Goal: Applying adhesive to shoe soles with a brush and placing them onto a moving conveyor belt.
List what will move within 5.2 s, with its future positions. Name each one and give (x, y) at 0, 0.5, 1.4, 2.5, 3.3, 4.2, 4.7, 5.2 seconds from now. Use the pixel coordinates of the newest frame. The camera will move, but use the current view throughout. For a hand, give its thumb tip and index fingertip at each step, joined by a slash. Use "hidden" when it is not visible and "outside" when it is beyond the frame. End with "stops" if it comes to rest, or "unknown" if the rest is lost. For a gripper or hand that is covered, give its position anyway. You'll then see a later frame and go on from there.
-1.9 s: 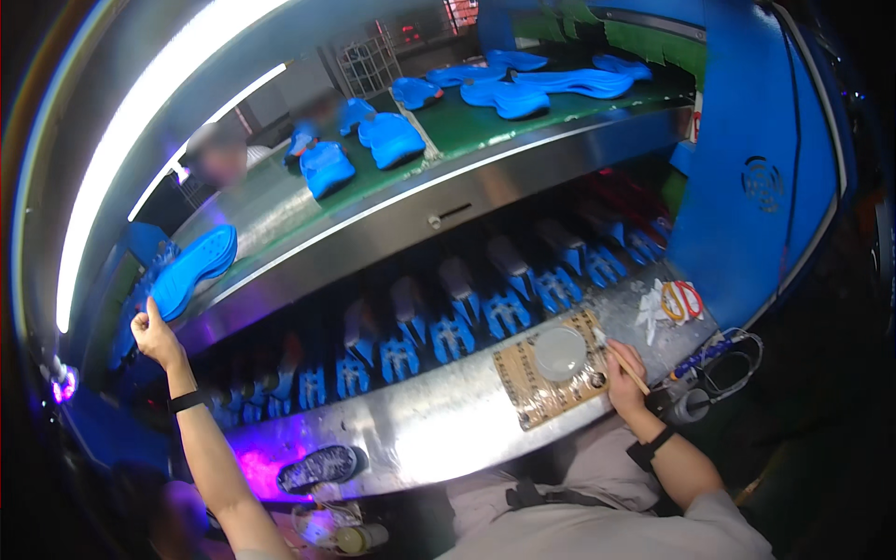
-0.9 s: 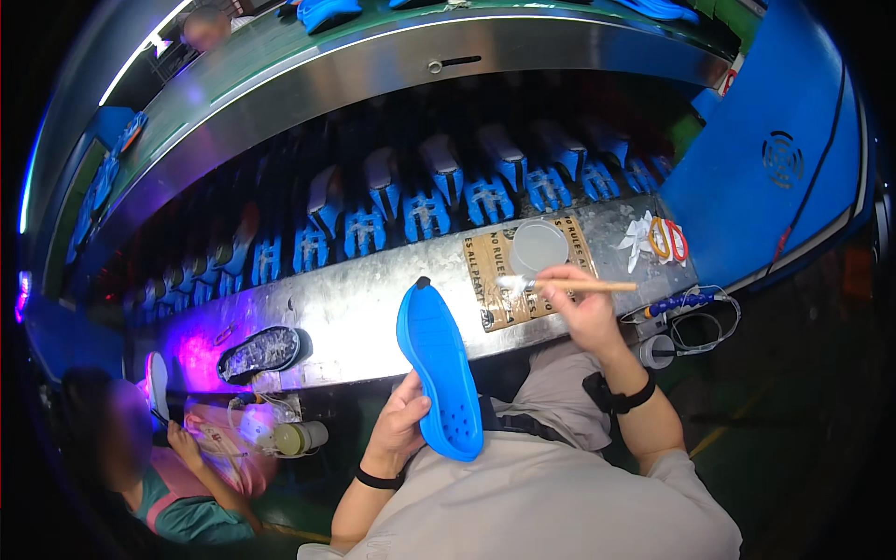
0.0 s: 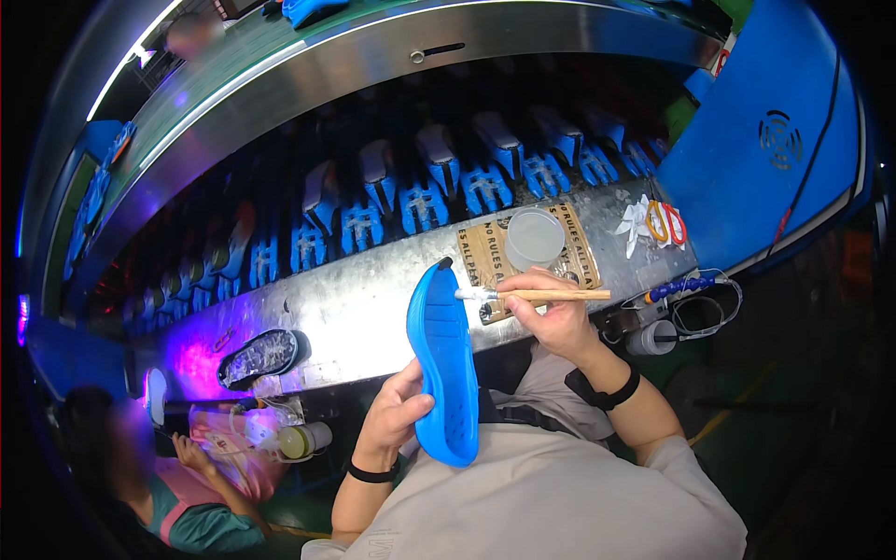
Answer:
wooden-handled glue brush: (536, 295) (531, 331) (611, 268) (603, 278) (607, 275) (554, 275) (509, 333) (512, 319)
blue shoe sole: (444, 364) (428, 350) (377, 325) (239, 37) (239, 37) (239, 37) hidden hidden
blue shoe sole: hidden hidden hidden (94, 199) (113, 186) (418, 374) (417, 374) (415, 383)
left hand: (432, 399)/(447, 351) (419, 389)/(428, 337) (337, 338)/(392, 322) (108, 207)/(89, 216) (80, 240)/(86, 252) (405, 403)/(421, 361) (401, 403)/(420, 359) (396, 410)/(421, 366)
right hand: (508, 303)/(503, 294) (502, 341)/(495, 333) (598, 261)/(594, 247) (590, 270)/(589, 260) (586, 259)/(586, 249) (528, 277)/(525, 268) (482, 343)/(476, 335) (486, 328)/(480, 320)

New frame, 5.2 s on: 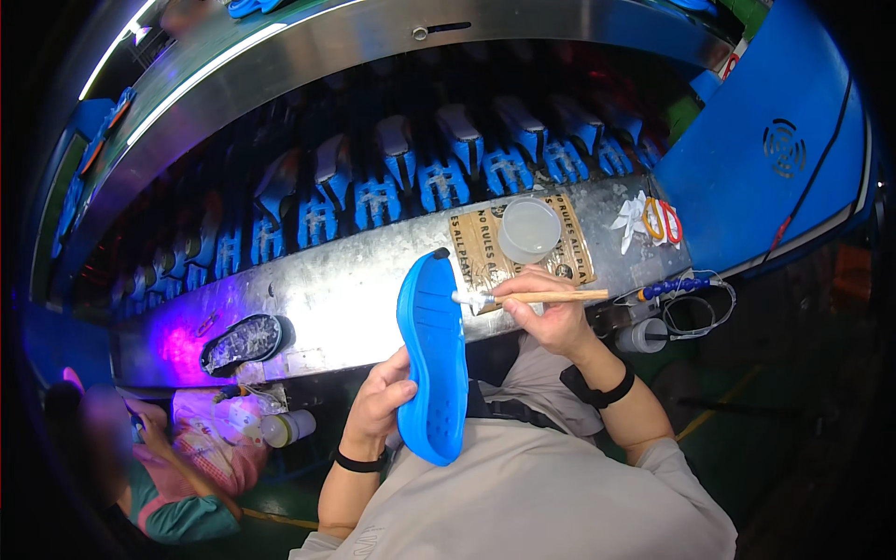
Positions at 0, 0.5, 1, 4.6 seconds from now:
wooden-handled glue brush: (533, 297) (526, 338) (545, 328) (586, 263)
blue shoe sole: (433, 358) (414, 341) (385, 330) (187, 34)
left hand: (416, 385)/(437, 342) (403, 379)/(416, 324) (363, 352)/(388, 315) (101, 158)/(101, 167)
right hand: (508, 304)/(502, 296) (499, 351)/(492, 344) (525, 339)/(514, 329) (573, 253)/(578, 239)

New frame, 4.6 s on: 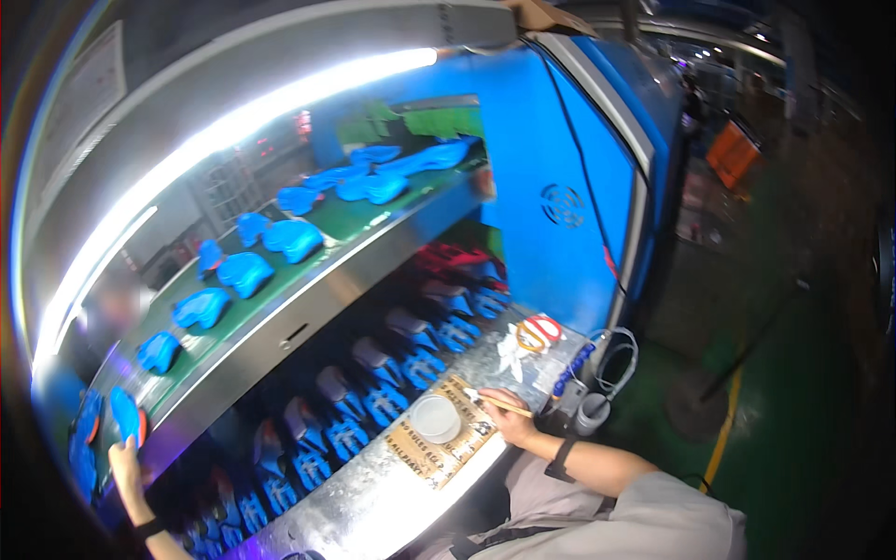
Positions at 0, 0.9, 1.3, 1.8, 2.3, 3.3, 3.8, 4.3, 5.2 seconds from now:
wooden-handled glue brush: (500, 403) (458, 402) (453, 456) (423, 470) (447, 487) (453, 499) (487, 421) (499, 392) (493, 393)
blue shoe sole: (127, 417) (373, 529) (379, 518) (399, 512) (394, 513) (370, 515) (356, 523) (354, 518) (175, 279)
left hand: (123, 431)/(125, 438) (355, 555)/(379, 525) (389, 550)/(373, 516) (418, 551)/(383, 511) (410, 551)/(380, 509) (399, 549)/(361, 511) (316, 559)/(353, 516) (305, 559)/(343, 515) (429, 555)/(451, 535)
right hand: (486, 404)/(483, 393) (446, 415)/(448, 414) (438, 468)/(429, 463) (408, 483)/(399, 476) (432, 501)/(425, 499) (437, 515)/(430, 511) (472, 424)/(461, 413) (488, 391)/(482, 383) (486, 394)/(479, 386)

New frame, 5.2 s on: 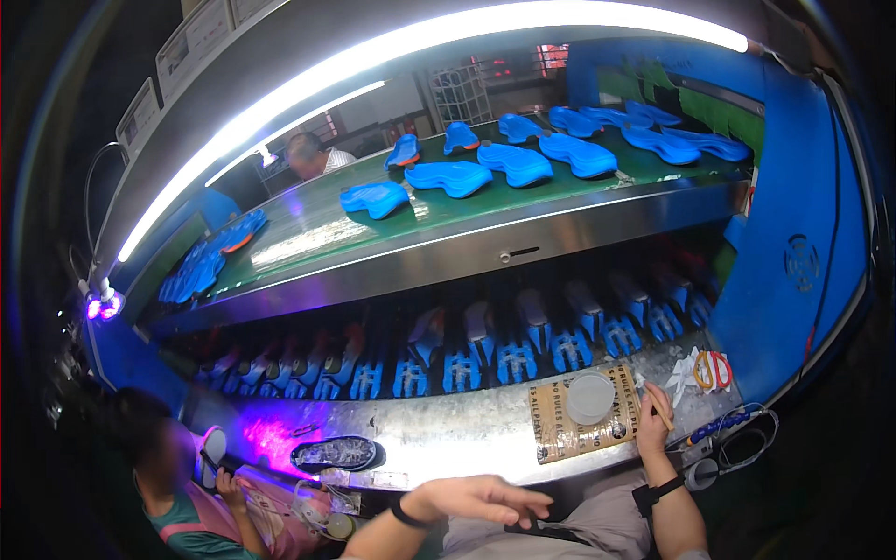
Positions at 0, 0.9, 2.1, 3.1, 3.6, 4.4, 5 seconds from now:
wooden-handled glue brush: (654, 402) (644, 423) (644, 409) (639, 406) (640, 406) (663, 396) (620, 394)
blue shoe sole: hidden (204, 268) (204, 268) (198, 267) (230, 322) (514, 500) (487, 459)
left hand: (512, 513)/(540, 505) (434, 559)/outside (213, 288)/(197, 289) (200, 285)/(196, 286) (165, 341)/(159, 344) (479, 528)/(519, 504) (475, 487)/(483, 453)
right hand: (648, 398)/(647, 388) (636, 411)/(637, 397) (637, 403)/(637, 392) (630, 402)/(632, 391) (631, 401)/(633, 389) (644, 394)/(644, 387) (601, 398)/(601, 394)

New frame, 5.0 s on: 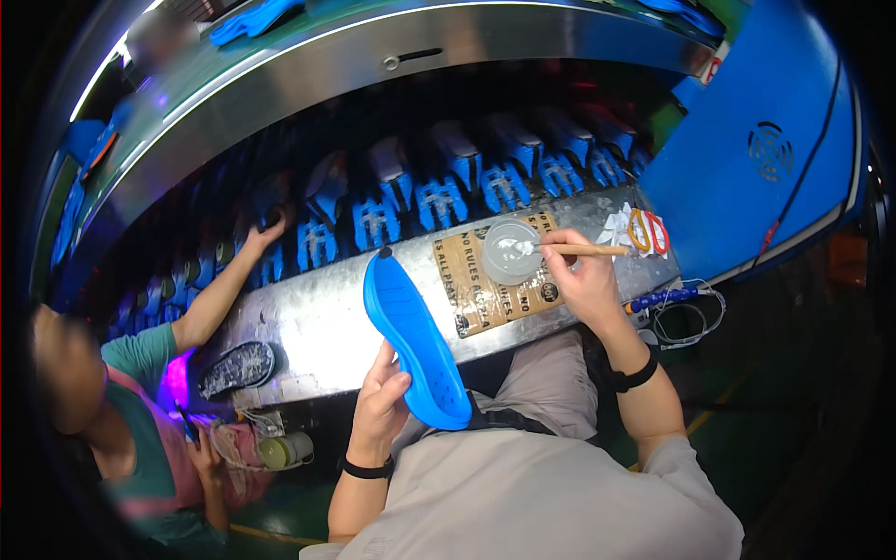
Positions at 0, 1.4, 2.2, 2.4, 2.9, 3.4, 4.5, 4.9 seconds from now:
wooden-handled glue brush: (568, 249) (501, 306) (517, 357) (544, 330) (583, 269) (584, 270) (580, 288) (572, 282)
blue shoe sole: (416, 340) (413, 356) (381, 350) (345, 354) (347, 340) (179, 57) (187, 63) (187, 63)
left hand: (409, 377)/(408, 328) (405, 401)/(414, 344) (360, 385)/(387, 339) (317, 370)/(367, 340) (320, 351)/(357, 326) (131, 147)/(179, 92) (93, 175)/(89, 160) (89, 173)/(92, 166)
right hand: (545, 253)/(544, 247) (474, 314)/(470, 305) (487, 377)/(479, 371) (527, 343)/(509, 333) (569, 262)/(567, 244) (566, 258)/(564, 245) (568, 282)/(567, 271) (561, 277)/(561, 265)

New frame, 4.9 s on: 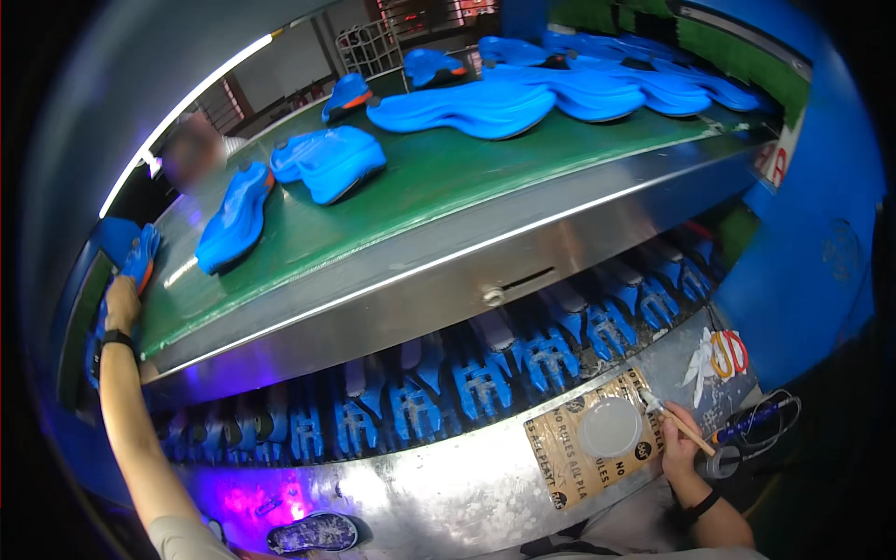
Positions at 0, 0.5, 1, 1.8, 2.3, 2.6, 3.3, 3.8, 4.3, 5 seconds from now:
wooden-handled glue brush: (678, 423) (672, 421) (693, 403) (660, 435) (590, 504) (589, 520) (592, 540) (584, 556) (582, 546) (662, 486)
blue shoe sole: (139, 258) (158, 285) (165, 345) (451, 517) (493, 534) (489, 534) (456, 529) (455, 532) (468, 535) (453, 549)
left hand: (130, 289)/(133, 282) (144, 327)/(142, 330) (188, 408)/(191, 385) outside/(465, 517) outside/(494, 529) outside/(492, 529) outside/(464, 528) outside/(459, 529) outside/(478, 533) outside/(473, 553)
right hand: (668, 421)/(666, 407) (660, 417)/(659, 404) (676, 402)/(673, 392) (631, 445)/(627, 438) (563, 517)/(555, 504) (561, 532)/(556, 523) (561, 558)/(555, 552) outside (552, 557)/(547, 547) (648, 488)/(636, 474)

